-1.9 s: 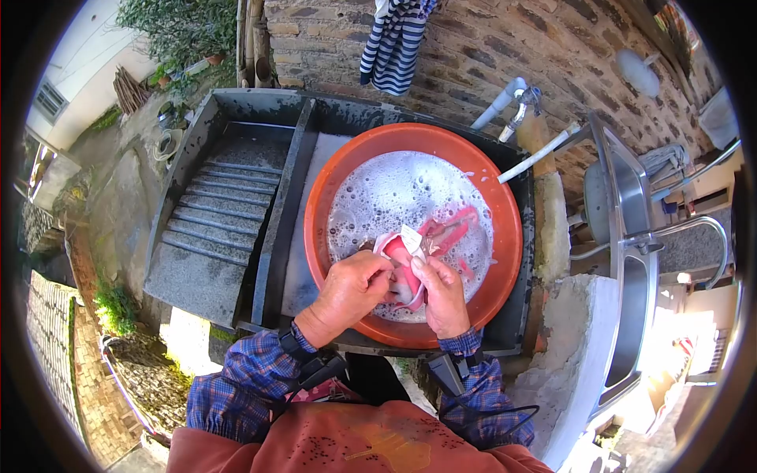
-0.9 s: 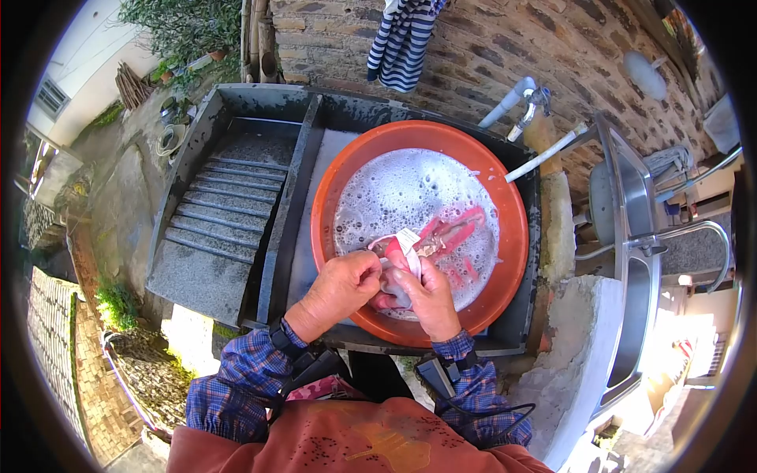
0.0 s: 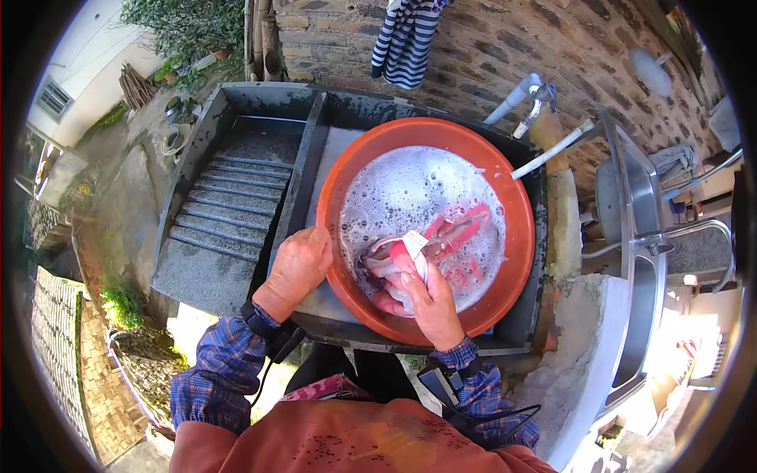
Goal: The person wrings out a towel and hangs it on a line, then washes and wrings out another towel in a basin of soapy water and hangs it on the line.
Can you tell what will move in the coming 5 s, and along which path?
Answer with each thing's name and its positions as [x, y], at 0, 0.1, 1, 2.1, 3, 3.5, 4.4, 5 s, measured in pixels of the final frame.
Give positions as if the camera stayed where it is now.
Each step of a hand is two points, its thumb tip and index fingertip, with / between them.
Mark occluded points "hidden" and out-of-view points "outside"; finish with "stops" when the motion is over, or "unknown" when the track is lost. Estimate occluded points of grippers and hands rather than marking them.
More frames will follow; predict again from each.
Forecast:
pink and white striped towel: [402, 260] [405, 261] [398, 262] [398, 262] [372, 270] [371, 270] [376, 265] [345, 274]
left hand: [330, 246]/[328, 243] [341, 257]/[338, 253] [373, 278]/[372, 269] [368, 276]/[380, 268] [356, 267]/[374, 265] [343, 260]/[367, 252] [377, 296]/[383, 267] [326, 263]/[339, 251]
right hand: [405, 274]/[404, 263] [407, 276]/[406, 263] [389, 280]/[391, 270] [395, 277]/[392, 266] [391, 269]/[396, 263] [393, 277]/[395, 273] [440, 237]/[439, 235] [305, 181]/[299, 179]

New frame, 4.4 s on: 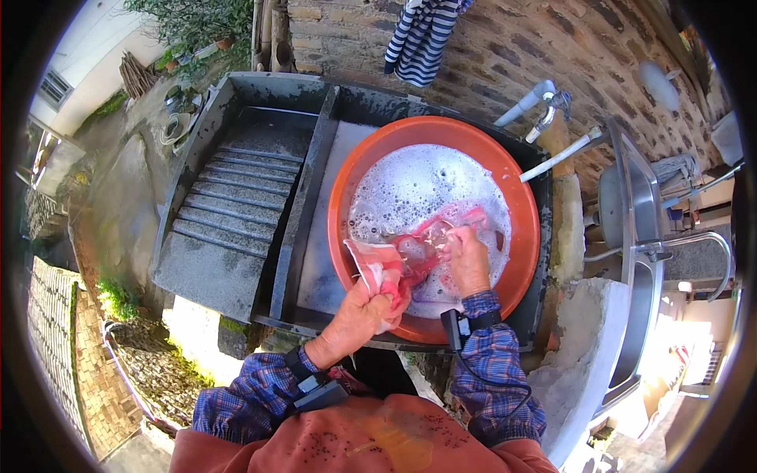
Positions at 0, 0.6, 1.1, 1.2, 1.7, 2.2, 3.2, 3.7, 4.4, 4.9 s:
pink and white striped towel: [393, 265] [361, 273] [346, 277] [325, 271] [382, 262] [420, 250] [429, 258] [498, 178] [516, 162] [443, 218]
left hand: [392, 296]/[399, 266] [343, 262]/[355, 249] [358, 271]/[369, 264] [342, 282]/[358, 272] [359, 238]/[380, 252] [406, 283]/[404, 260] [432, 243]/[425, 238] [486, 67]/[462, 89] [505, 77]/[502, 65] [410, 229]/[417, 206]
right hand: [451, 237]/[450, 235] [329, 179]/[321, 177] [186, 223]/[187, 172] [132, 239]/[126, 186] [391, 255]/[389, 234] [443, 246]/[432, 224] [447, 254]/[443, 241] [606, 228]/[608, 196] [618, 172]/[620, 156] [447, 233]/[445, 209]

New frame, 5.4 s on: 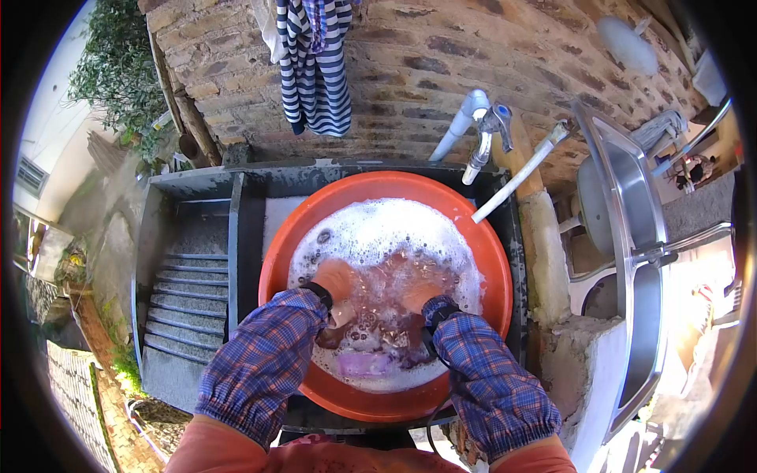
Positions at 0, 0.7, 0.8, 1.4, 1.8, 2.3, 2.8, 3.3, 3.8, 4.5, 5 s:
pink and white striped towel: [384, 296] [379, 293] [449, 320] [370, 296] [366, 302] [416, 319] [443, 287] [366, 318] [359, 330] [392, 326] [384, 338]
left hand: [347, 283]/[345, 282] outside/[226, 66] unknown
right hand: [404, 300]/[408, 299] [662, 203]/[659, 165] unknown

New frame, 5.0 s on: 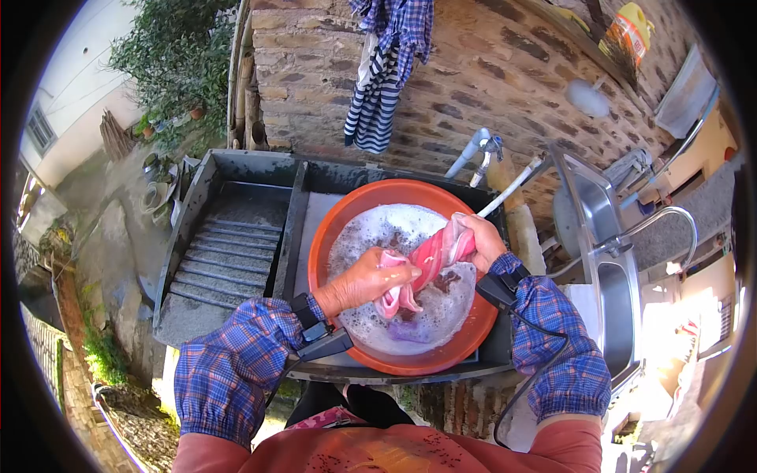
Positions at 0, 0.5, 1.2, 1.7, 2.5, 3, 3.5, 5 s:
pink and white striped towel: [426, 263] [410, 245] [416, 286] [397, 267] [329, 264] [329, 259] [329, 253] [288, 282]
left hand: [415, 274]/[405, 289] [378, 285]/[374, 239] [351, 224]/[382, 241] [394, 240]/[387, 224] [290, 220]/[301, 230] unknown
right hand: [462, 214]/[454, 218] [461, 204]/[454, 194] [465, 304]/[460, 266] [412, 242]/[403, 244] [376, 249]/[362, 250] unknown

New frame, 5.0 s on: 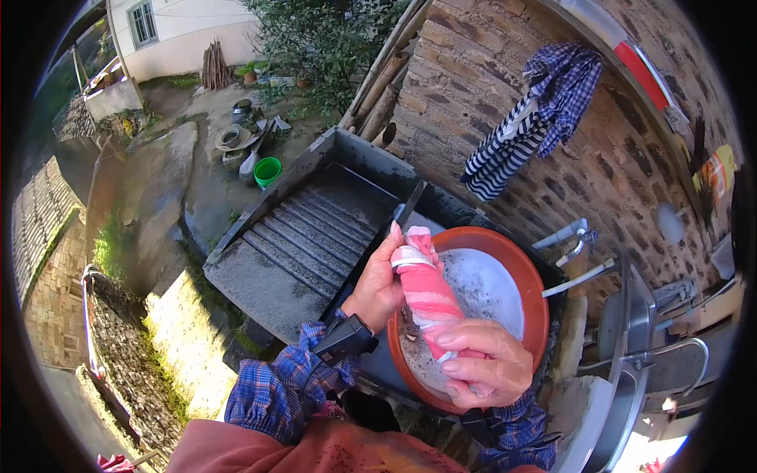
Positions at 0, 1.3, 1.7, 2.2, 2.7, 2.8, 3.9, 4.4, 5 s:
pink and white striped towel: [428, 293] [467, 308] [442, 314] [485, 288] [539, 257] [540, 261] [495, 284] [459, 265] [488, 272]
thin loose thread: hidden hidden hidden hidden [408, 263] [388, 252] hidden [402, 236] [411, 269]
left hand: [390, 222]/[424, 238] [457, 398]/[457, 391] [445, 373]/[441, 369] [468, 337]/[475, 335] [374, 258]/[384, 269] [338, 231]/[347, 245] [283, 196]/[360, 261] [370, 220]/[429, 324] [436, 243]/[443, 213]
right hand: [438, 378]/[450, 364] [485, 251]/[481, 244] [447, 263]/[445, 254] [518, 252]/[518, 247] [641, 219]/[637, 219] [654, 217]/[651, 211] [570, 250]/[563, 232] [448, 239]/[453, 234] [484, 234]/[489, 230]

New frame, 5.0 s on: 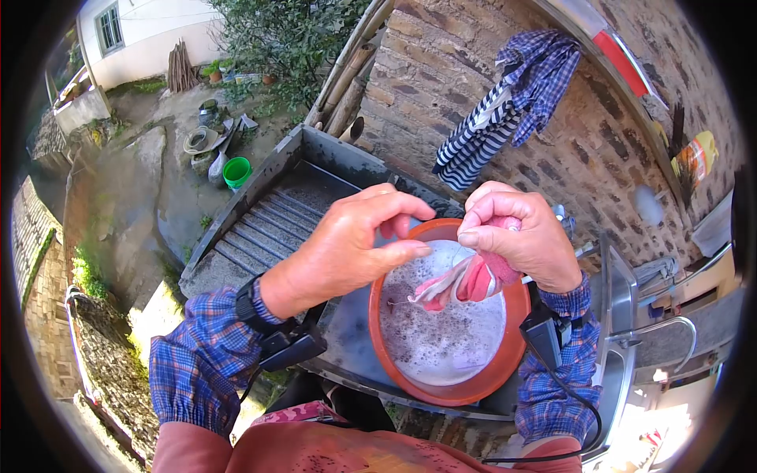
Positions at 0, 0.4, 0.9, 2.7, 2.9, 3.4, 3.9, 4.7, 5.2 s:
pink and white striped towel: [471, 278] [476, 288] [502, 318] [504, 289] [472, 235] [283, 272] [284, 288] stops
thin loose thread: [390, 280] [396, 296] hidden hidden hidden hidden hidden [117, 231] [109, 222]
left hand: [414, 250]/[420, 218] [405, 239]/[398, 238] [167, 162]/[165, 143] [138, 101]/[148, 95] [204, 163]/[221, 160] [171, 220]/[228, 225] [192, 305]/[262, 306] [195, 408]/[207, 406] [199, 423]/[209, 421]
right hand: [465, 239]/[469, 233] [492, 249]/[491, 235] [562, 283]/[560, 259] [576, 232]/[572, 212] [580, 212]/[574, 166] [263, 312]/[258, 299] [291, 308]/[289, 304] [136, 218]/[117, 211] [102, 209]/[106, 202]

